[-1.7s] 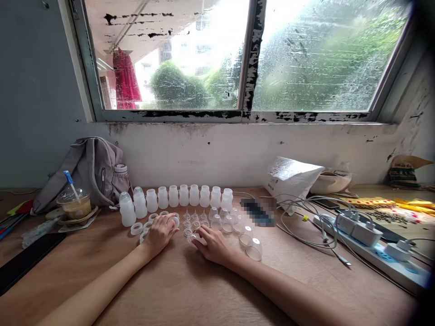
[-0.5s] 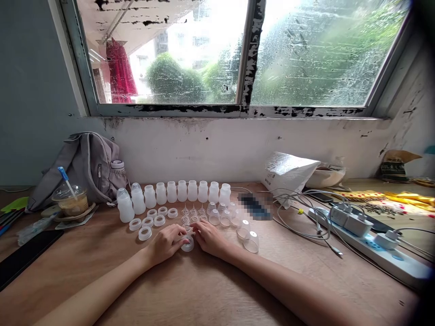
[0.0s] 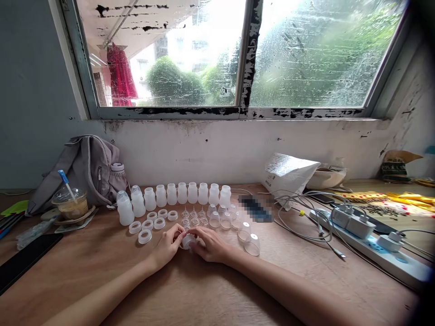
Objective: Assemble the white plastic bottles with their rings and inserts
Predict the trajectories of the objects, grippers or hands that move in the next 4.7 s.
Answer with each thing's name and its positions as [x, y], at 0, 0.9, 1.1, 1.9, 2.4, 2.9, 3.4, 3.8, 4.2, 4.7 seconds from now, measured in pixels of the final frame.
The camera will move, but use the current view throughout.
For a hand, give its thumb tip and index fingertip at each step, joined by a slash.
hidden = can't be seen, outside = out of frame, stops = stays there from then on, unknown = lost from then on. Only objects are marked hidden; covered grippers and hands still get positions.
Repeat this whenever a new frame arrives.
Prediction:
white plastic bottle: [150, 199] [150, 199] [150, 199] [153, 199] [181, 227] [184, 231] stops
white screw ring: [188, 242] [197, 238] [197, 237] [198, 225] [195, 220] [196, 218] [194, 222] stops
clear silicone nipple insert: [188, 237] [197, 235] [197, 234] [200, 223] [198, 217] [200, 216] [199, 220] stops
left hand: [187, 232]/[187, 237] [187, 243]/[197, 229] [188, 236]/[196, 230] [155, 196]/[153, 195] [178, 229]/[183, 223] [185, 239]/[187, 220] [184, 239]/[191, 215] stops
right hand: [193, 245]/[187, 235] [200, 235]/[196, 229] [200, 235]/[194, 229] [198, 224]/[194, 220] [202, 219]/[199, 213] [202, 220]/[204, 213] [202, 222]/[201, 216] [204, 217]/[203, 217] stops

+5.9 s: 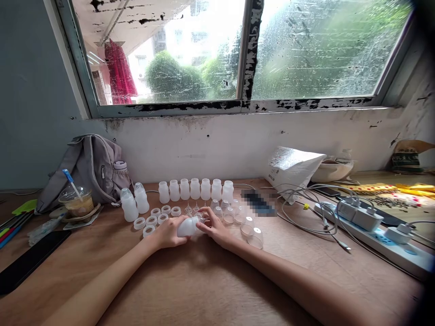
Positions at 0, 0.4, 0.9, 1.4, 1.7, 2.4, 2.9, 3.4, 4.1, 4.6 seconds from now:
white plastic bottle: [186, 228] [187, 229] [183, 219] [182, 219] [184, 221] [185, 221] [185, 223] [190, 235] [190, 238] [194, 233]
white screw ring: [196, 225] [197, 227] [190, 211] [190, 211] [192, 216] [195, 216] [195, 220] [203, 234] [203, 238] [206, 229]
clear silicone nipple insert: [200, 221] [197, 214] [194, 206] [194, 206] [197, 212] [201, 212] [201, 216] [209, 234] [211, 229] [213, 226]
clear plastic bottle cap: [218, 213] [218, 213] [218, 213] [218, 213] [214, 208] [204, 211] [203, 215] [210, 232] [211, 237] [214, 226]
left hand: [188, 238]/[192, 221] [187, 239]/[193, 222] [189, 226]/[186, 217] [189, 226]/[187, 216] [191, 230]/[188, 220] [190, 229]/[188, 217] [191, 232]/[189, 220] [196, 246]/[193, 233] [196, 248]/[196, 232] [201, 241]/[200, 225]
right hand: [199, 223]/[198, 216] [196, 225]/[198, 224] [216, 210]/[214, 205] [218, 217]/[214, 207] [218, 209]/[214, 205] [211, 212]/[205, 205] [210, 216]/[206, 210] [203, 217]/[200, 228] [200, 225]/[195, 229] [214, 204]/[203, 213]

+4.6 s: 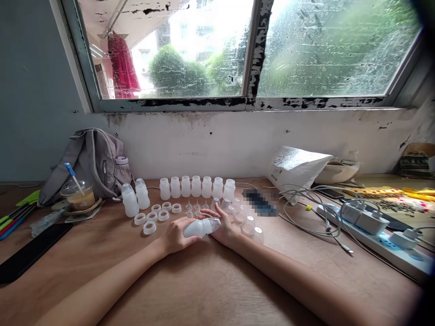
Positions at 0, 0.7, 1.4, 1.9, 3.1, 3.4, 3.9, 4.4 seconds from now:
white plastic bottle: [194, 230] [193, 222] [175, 189] [154, 191] stops
white screw ring: [207, 226] [192, 210] [171, 175] [151, 180] stops
clear silicone nipple insert: [213, 224] [192, 202] hidden hidden hidden hidden hidden hidden
clear plastic bottle cap: [214, 224] [192, 202] [169, 168] [150, 175] [151, 178] stops
white screw ring: [163, 216] [163, 216] [163, 216] [163, 216] [163, 216] [166, 213] [185, 221] [188, 232]
clear silicone nipple insert: hidden hidden [193, 218] [193, 218] [192, 220] [191, 221] [188, 232] [187, 230]
left hand: [200, 238]/[200, 222] [194, 229]/[188, 223] [175, 169]/[172, 167] [155, 175]/[149, 174] [171, 214]/[168, 212] [172, 216]/[169, 217] [184, 224]/[186, 219] [190, 236]/[189, 228]
right hand: [215, 202]/[203, 211] [208, 206]/[201, 215] [208, 207]/[201, 215] [206, 210]/[201, 216] [195, 228]/[191, 224] [191, 235]/[186, 226] [200, 221]/[194, 224] [200, 225]/[193, 226]

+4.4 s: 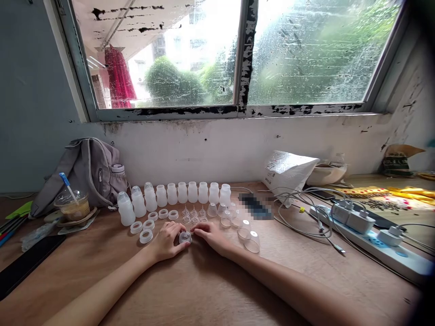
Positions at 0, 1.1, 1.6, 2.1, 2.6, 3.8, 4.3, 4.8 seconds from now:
white plastic bottle: [161, 197] [161, 197] [161, 197] [161, 197] [161, 197] [183, 229] [189, 227] [189, 231]
white screw ring: [185, 238] [188, 240] [196, 234] [197, 235] [200, 228] [198, 217] [197, 216] [201, 219]
clear silicone nipple insert: [185, 236] [188, 235] [195, 231] [198, 232] [202, 226] [202, 216] [201, 212] [205, 215]
left hand: [188, 243]/[187, 235] [188, 229]/[189, 233] [189, 233]/[196, 226] [191, 239]/[196, 227] [185, 218]/[187, 213] [188, 224]/[186, 213] [197, 232]/[195, 219] [196, 235]/[194, 221]
right hand: [197, 231]/[190, 232] [194, 238]/[190, 232] [199, 230]/[199, 229] [200, 233]/[200, 230] [203, 230]/[196, 223] [205, 212]/[203, 209] [203, 209]/[200, 208] [205, 211]/[208, 216]

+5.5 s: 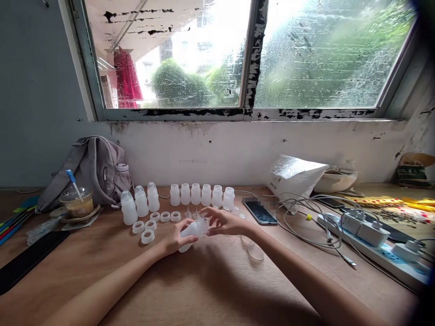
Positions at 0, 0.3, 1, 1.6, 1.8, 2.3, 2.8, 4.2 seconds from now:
white screw ring: [201, 225] [201, 227] [201, 222] [201, 222] [201, 222] [202, 222] [201, 226] [193, 219]
clear plastic bottle cap: [230, 223] [230, 223] [230, 223] [219, 210] [216, 212] [209, 218] [208, 222] [194, 213]
right hand: [208, 233]/[201, 218] [203, 228]/[203, 225] [230, 220]/[229, 217] [226, 207]/[223, 204] [224, 210]/[219, 205] [216, 216]/[212, 213] [215, 222]/[212, 217] [197, 225]/[194, 206]

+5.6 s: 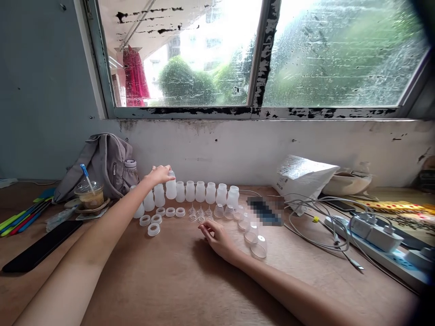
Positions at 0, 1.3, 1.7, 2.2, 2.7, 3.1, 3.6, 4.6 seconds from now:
white screw ring: [180, 212] [180, 212] [181, 213] [190, 217] [199, 229] [199, 230] [198, 227] [206, 229]
clear silicone nipple insert: [201, 218] [201, 218] [212, 220] [201, 232] [202, 230] [200, 228] [200, 222] [207, 225]
left hand: [175, 177]/[170, 172] [186, 213]/[185, 208] [182, 217]/[183, 213] [192, 221]/[191, 216] [204, 238]/[204, 226] [204, 238]/[202, 226] [196, 220]/[197, 223] [197, 234]/[203, 227]
right hand: [201, 227]/[201, 232] [213, 217]/[210, 217] [212, 221]/[212, 218] [203, 232]/[201, 230] [208, 226]/[204, 226] [208, 226]/[204, 226] [207, 232]/[200, 223] [208, 227]/[208, 224]

